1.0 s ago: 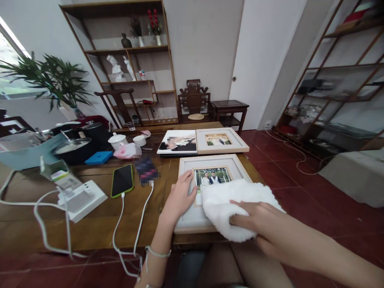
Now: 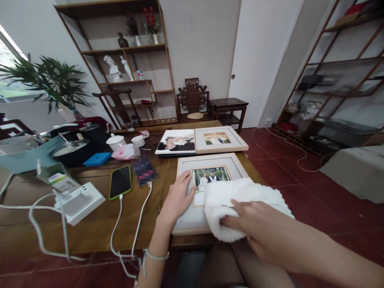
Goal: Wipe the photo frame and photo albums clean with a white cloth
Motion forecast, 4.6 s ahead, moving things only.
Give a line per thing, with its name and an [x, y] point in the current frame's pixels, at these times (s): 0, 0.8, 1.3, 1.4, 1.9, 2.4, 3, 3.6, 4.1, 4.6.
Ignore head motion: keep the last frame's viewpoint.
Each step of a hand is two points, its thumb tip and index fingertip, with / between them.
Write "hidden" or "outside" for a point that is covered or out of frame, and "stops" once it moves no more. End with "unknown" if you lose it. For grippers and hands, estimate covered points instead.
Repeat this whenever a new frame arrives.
white fluffy cloth: [244, 206] [241, 191] [233, 166] [230, 158] [245, 207] [230, 160] [234, 207] [226, 169] [232, 201] [225, 167]
right hand: [255, 232]/[226, 230] [244, 214]/[219, 207] [233, 182]/[214, 173] [231, 173]/[214, 164] [259, 235]/[225, 229] [235, 174]/[215, 167] [252, 235]/[213, 227] [232, 185]/[210, 179] [245, 228]/[212, 217] [230, 183]/[207, 178]

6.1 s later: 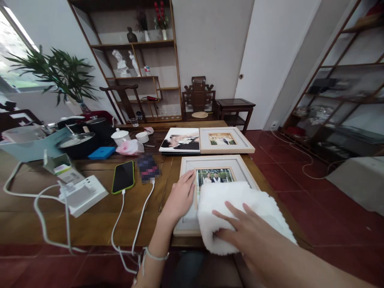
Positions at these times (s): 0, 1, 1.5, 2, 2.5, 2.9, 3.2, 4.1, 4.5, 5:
white fluffy cloth: [241, 216] [238, 159] [210, 166] [217, 204] [255, 194] [234, 152] [241, 165] [234, 163] [248, 212] [235, 161]
right hand: [246, 254]/[209, 236] [240, 173]/[222, 170] [207, 180]/[193, 177] [213, 236]/[194, 227] [276, 217]/[242, 212] [250, 167]/[232, 160] [251, 182]/[229, 177] [233, 177]/[216, 170] [261, 246]/[223, 232] [234, 174]/[218, 166]

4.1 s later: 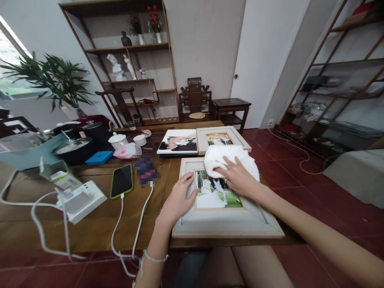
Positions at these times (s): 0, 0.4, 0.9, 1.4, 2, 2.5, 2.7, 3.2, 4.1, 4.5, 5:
white fluffy cloth: [230, 162] [245, 210] [232, 161] [246, 204] [236, 169] [234, 194] [229, 165] [240, 202] [229, 179] [229, 204] [227, 168]
right hand: [230, 177]/[213, 170] [259, 243]/[222, 231] [231, 174]/[215, 166] [259, 231]/[226, 221] [234, 185]/[216, 178] [239, 218]/[213, 208] [230, 179]/[214, 169] [254, 228]/[225, 226] [232, 199]/[211, 194] [235, 233]/[208, 220] [226, 183]/[207, 177]

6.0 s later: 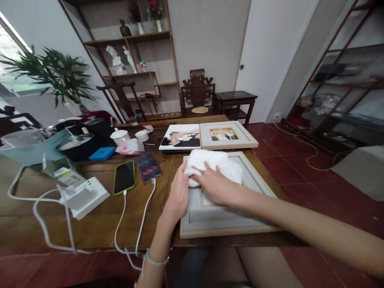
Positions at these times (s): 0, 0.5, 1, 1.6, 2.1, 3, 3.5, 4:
white fluffy cloth: [212, 167] [247, 207] [250, 158] [235, 155] [248, 165] [240, 153] [262, 215] [244, 155]
left hand: [186, 173]/[188, 162] [207, 189]/[205, 173] [206, 189]/[205, 172] [205, 189]/[207, 175] [198, 188]/[198, 173] [200, 187]/[197, 176] [200, 187]/[197, 176] [199, 186]/[199, 172]
right hand: [210, 184]/[189, 176] [245, 243]/[221, 231] [264, 169]/[244, 161] [245, 166]/[227, 168] [254, 181]/[231, 178] [242, 165]/[225, 159] [281, 246]/[240, 235] [244, 168]/[229, 159]

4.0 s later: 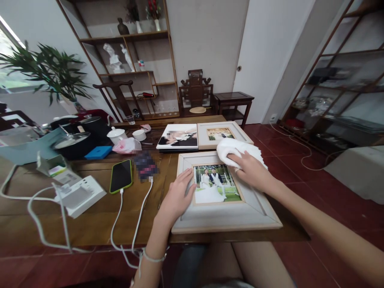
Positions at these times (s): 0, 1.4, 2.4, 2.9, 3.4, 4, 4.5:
white fluffy cloth: [240, 154] [250, 194] [240, 195] [232, 167] [233, 195] [226, 165] [237, 202]
left hand: [195, 185]/[196, 171] [194, 183]/[197, 172] [194, 183]/[196, 172] [194, 183]/[197, 172] [194, 182]/[196, 172] [183, 181]/[188, 168] [180, 177]/[173, 167]
right hand: [240, 168]/[225, 159] [258, 219]/[229, 213] [248, 222]/[223, 219] [233, 183]/[215, 178] [241, 220]/[214, 217] [223, 180]/[208, 173] [266, 225]/[233, 225]

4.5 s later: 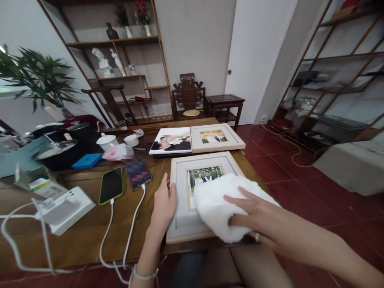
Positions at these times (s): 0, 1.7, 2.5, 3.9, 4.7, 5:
white fluffy cloth: [232, 205] [231, 202] [231, 202] [221, 218] [188, 161] [201, 184]
white wooden frame with garden wedding photo: [209, 187] [214, 128] stops
left hand: [173, 183]/[166, 173] [195, 128]/[192, 128] [223, 146]/[222, 147] [208, 183]/[208, 183] [152, 163]/[150, 158] [168, 198]/[171, 191]
right hand: [259, 228]/[227, 230] [237, 132]/[239, 138] [252, 140]/[251, 144] [250, 216]/[245, 197] [296, 164]/[282, 156] [259, 190]/[250, 187]

